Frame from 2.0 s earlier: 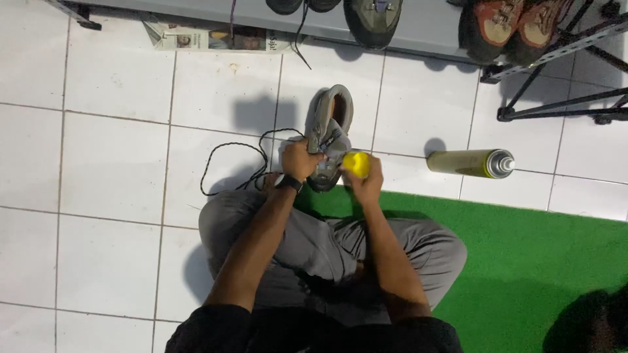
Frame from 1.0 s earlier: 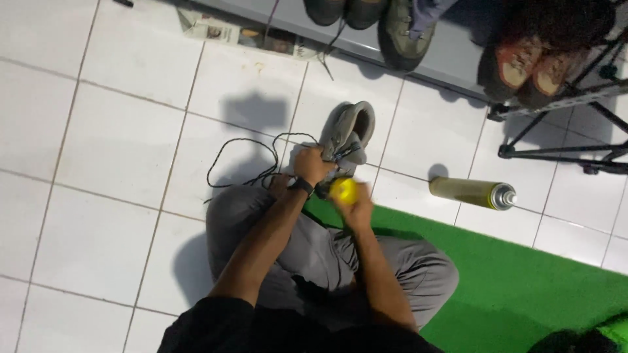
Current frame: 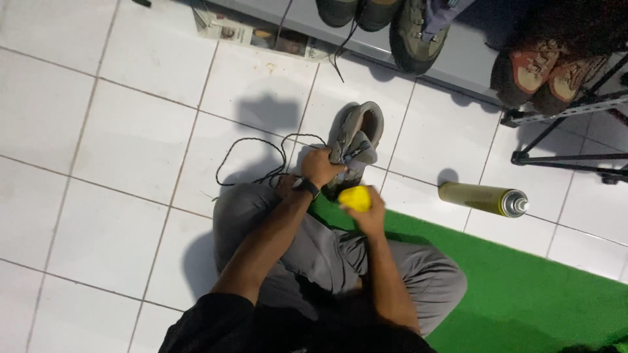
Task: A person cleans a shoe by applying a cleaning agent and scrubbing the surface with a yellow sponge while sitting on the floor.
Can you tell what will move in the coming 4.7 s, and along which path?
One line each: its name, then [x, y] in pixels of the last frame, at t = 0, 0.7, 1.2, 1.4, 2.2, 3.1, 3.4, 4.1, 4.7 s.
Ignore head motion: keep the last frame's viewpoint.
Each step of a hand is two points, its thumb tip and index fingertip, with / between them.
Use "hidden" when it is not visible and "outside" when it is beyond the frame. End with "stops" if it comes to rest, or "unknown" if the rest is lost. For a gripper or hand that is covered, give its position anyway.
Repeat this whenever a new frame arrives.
grey hiking shoe: [354, 147] [359, 156] [347, 166] [350, 166] [346, 167] [346, 164] [344, 165] [347, 163] [351, 163]
yellow cap scrubber: [355, 199] [403, 193] [377, 194] [365, 200] [397, 190] [373, 195] [362, 194] [384, 179] [353, 184]
left hand: [344, 167]/[331, 159] [350, 133]/[346, 135] [326, 169]/[335, 180] [337, 177]/[352, 183] [347, 175]/[346, 164] [350, 194]/[350, 178] [352, 190]/[363, 177] [343, 189]/[346, 182] [326, 180]/[333, 169]
right hand: [340, 206]/[354, 189] [392, 191]/[410, 184] [365, 196]/[390, 183] [352, 204]/[381, 188] [382, 187]/[411, 181] [361, 198]/[389, 185] [349, 199]/[373, 177] [374, 180]/[403, 169] [340, 192]/[361, 173]

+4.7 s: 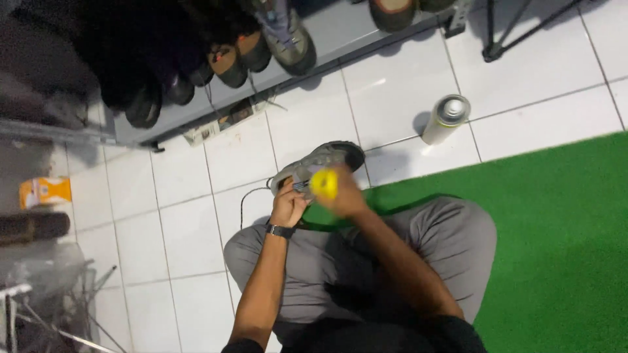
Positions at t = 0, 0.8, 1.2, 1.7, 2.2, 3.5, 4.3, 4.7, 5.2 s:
grey hiking shoe: [318, 168] [315, 158] [299, 157] [299, 154] [298, 154] [305, 154] stops
yellow cap scrubber: [325, 183] [370, 150] [335, 150] [332, 135] [334, 136] [337, 122] [337, 145] [333, 109] [320, 93]
left hand: [305, 193]/[305, 181] [313, 204]/[284, 153] [286, 166]/[280, 157] [288, 160]/[284, 156] [286, 162]/[283, 160] [293, 164]/[289, 161] [299, 165]/[294, 161] [295, 164]/[291, 161] [295, 168]/[291, 164]
right hand: [317, 196]/[326, 171] [358, 152]/[380, 143] [327, 156]/[339, 137] [323, 143]/[337, 124] [325, 145]/[340, 126] [326, 129]/[345, 107] [330, 149]/[341, 137] [321, 108]/[327, 114] [309, 99]/[328, 94]

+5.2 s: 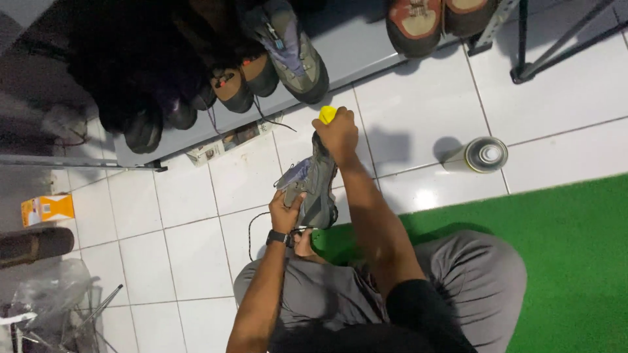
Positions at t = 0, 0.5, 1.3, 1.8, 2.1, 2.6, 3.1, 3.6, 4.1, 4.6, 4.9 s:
grey hiking shoe: [314, 183] [309, 180] [315, 182] [314, 182] [315, 184] [316, 182] [314, 184] [315, 174] [302, 189] [308, 193] [315, 189]
yellow cap scrubber: [328, 116] [331, 140] [327, 113] [316, 111] [317, 167] [303, 121] [303, 136] [311, 177] [402, 179] [403, 200] [403, 200]
left hand: [304, 194]/[299, 190] [303, 193]/[298, 189] [309, 190]/[304, 191] [309, 189]/[301, 184] [308, 184]/[301, 190] [309, 181]/[304, 195] [307, 181]/[307, 199] [309, 188]/[306, 196] [294, 193]/[293, 198] [335, 243]/[317, 211] [335, 228]/[329, 217]
right hand: [317, 123]/[337, 116] [320, 139]/[340, 133] [319, 124]/[334, 111] [311, 124]/[323, 106] [311, 180]/[319, 159] [292, 137]/[310, 110] [301, 151]/[310, 129] [306, 189]/[316, 163] [395, 183]/[415, 171] [402, 215]/[431, 201] outside

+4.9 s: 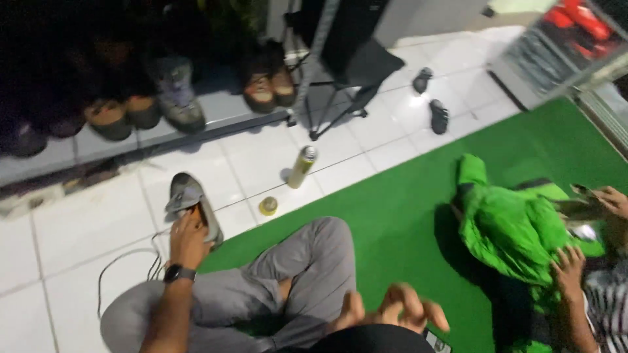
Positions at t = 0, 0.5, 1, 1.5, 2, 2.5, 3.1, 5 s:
grey hiking shoe: [193, 206] [193, 207] [173, 218] [145, 209] [172, 212] [169, 219] [205, 208] [137, 226]
yellow spray can: [302, 167] [302, 167] [302, 167] [302, 167] [288, 186] [238, 237] [227, 238] [332, 176]
left hand: [214, 241]/[207, 232] [215, 233]/[209, 230] [163, 216]/[150, 219] [131, 216]/[144, 219] [165, 219]/[164, 225] [168, 216]/[173, 232] [183, 233]/[198, 218] [99, 243]/[109, 223]
right hand: [458, 294]/[472, 304] [554, 257]/[520, 250] [398, 239]/[395, 233] [297, 179]/[326, 153] [283, 184]/[306, 159] [223, 225]/[234, 194] [210, 227]/[212, 199] [348, 172]/[352, 156]

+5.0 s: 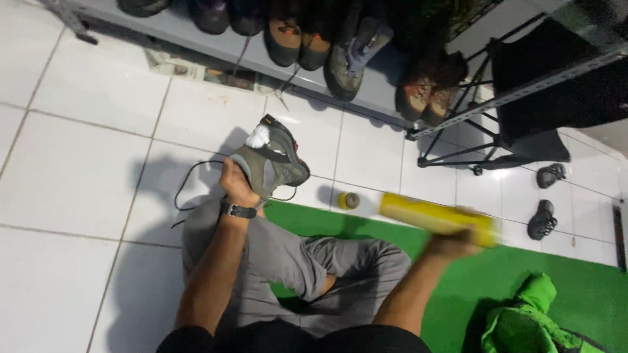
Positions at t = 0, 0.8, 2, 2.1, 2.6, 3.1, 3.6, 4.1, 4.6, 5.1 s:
grey hiking shoe: [270, 159] [290, 163] [301, 175] [306, 177] [304, 189] [299, 186] [295, 189] [291, 187] stops
yellow cap scrubber: [348, 200] [348, 200] [353, 203] [362, 200] [337, 217] [333, 203] [342, 200] [323, 198] stops
yellow spray can: [439, 219] [415, 196] [409, 203] stops
left hand: [236, 155]/[250, 142] [267, 155]/[275, 149] [290, 176]/[296, 178] [294, 179]/[299, 179] [300, 202]/[298, 196] [281, 192]/[286, 185] [280, 184]/[284, 194] [270, 184]/[277, 181] [268, 183]/[277, 180] [252, 186]/[265, 179]
right hand: [452, 224]/[466, 212] [416, 185]/[448, 187] [348, 213]/[359, 194] [354, 210]/[367, 192] [334, 227]/[357, 210] [332, 214]/[353, 199] [345, 214]/[357, 193] [321, 209]/[338, 195] [313, 201]/[332, 187] [314, 200]/[336, 188]

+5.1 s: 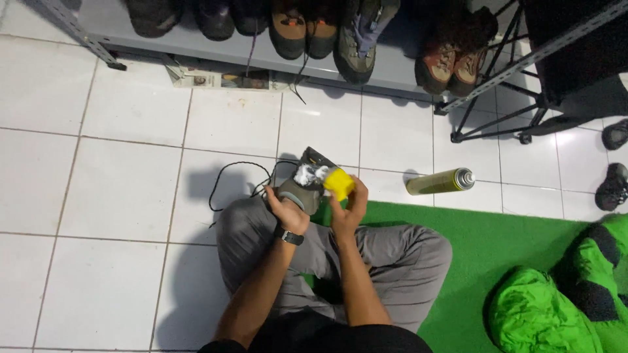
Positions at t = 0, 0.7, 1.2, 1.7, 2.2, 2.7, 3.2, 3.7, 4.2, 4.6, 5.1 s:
grey hiking shoe: [306, 180] [309, 182] [311, 182] [317, 179] [325, 184] [330, 186] [330, 176] [324, 169] [323, 168] [323, 165] [322, 179]
yellow cap scrubber: [338, 182] [344, 185] [351, 182] [347, 184] [357, 195] [361, 214] [367, 208] [347, 181] [372, 184] [342, 191] [354, 176]
left hand: [269, 180]/[282, 172] [273, 181]/[274, 174] [282, 185]/[279, 180] [304, 193]/[298, 184] [324, 200]/[319, 190] [343, 205]/[343, 211] [335, 201]/[323, 198] [326, 165]/[316, 171] [327, 168]/[317, 174] [327, 164]/[318, 174] [324, 163]/[316, 177]
right hand: [332, 188]/[353, 174] [344, 181]/[358, 176] [351, 178]/[364, 174] [341, 187]/[367, 173] [348, 203]/[368, 184] [356, 221]/[373, 197] [364, 220]/[381, 195] [345, 193]/[351, 170] [362, 193]/[380, 173] [336, 203]/[353, 175] [345, 186]/[360, 166]

